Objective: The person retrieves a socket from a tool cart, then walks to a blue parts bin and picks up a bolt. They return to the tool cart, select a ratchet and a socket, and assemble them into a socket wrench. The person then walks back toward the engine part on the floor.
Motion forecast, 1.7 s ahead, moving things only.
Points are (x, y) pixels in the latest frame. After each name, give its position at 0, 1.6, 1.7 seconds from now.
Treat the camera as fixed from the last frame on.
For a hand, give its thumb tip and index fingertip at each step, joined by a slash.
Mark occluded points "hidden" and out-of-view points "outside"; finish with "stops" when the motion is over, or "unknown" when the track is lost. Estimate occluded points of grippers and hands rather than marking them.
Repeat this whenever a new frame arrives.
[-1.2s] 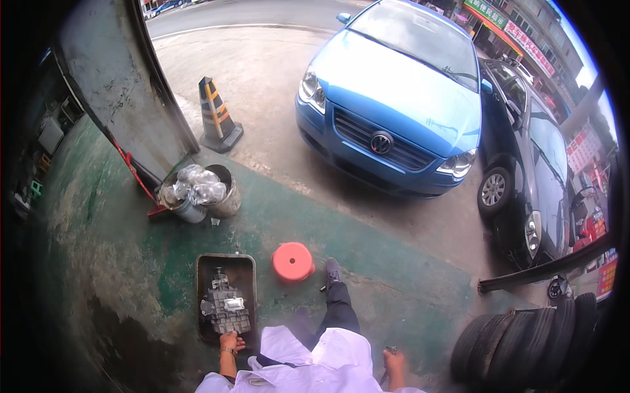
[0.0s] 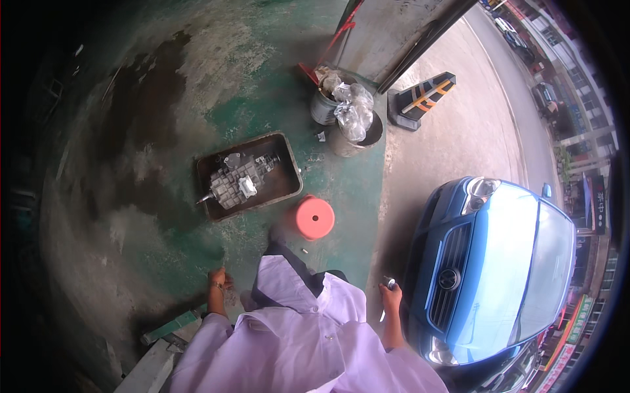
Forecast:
metal socket wrench: (388, 291) (288, 157) (288, 156)
thin metal bolt: (222, 285) (298, 232) (298, 232)
left hand: (223, 266)/(225, 271) (304, 213)/(303, 211) (305, 214)/(304, 211)
right hand: (383, 287)/(386, 284) (287, 158)/(289, 160) (286, 157)/(288, 159)

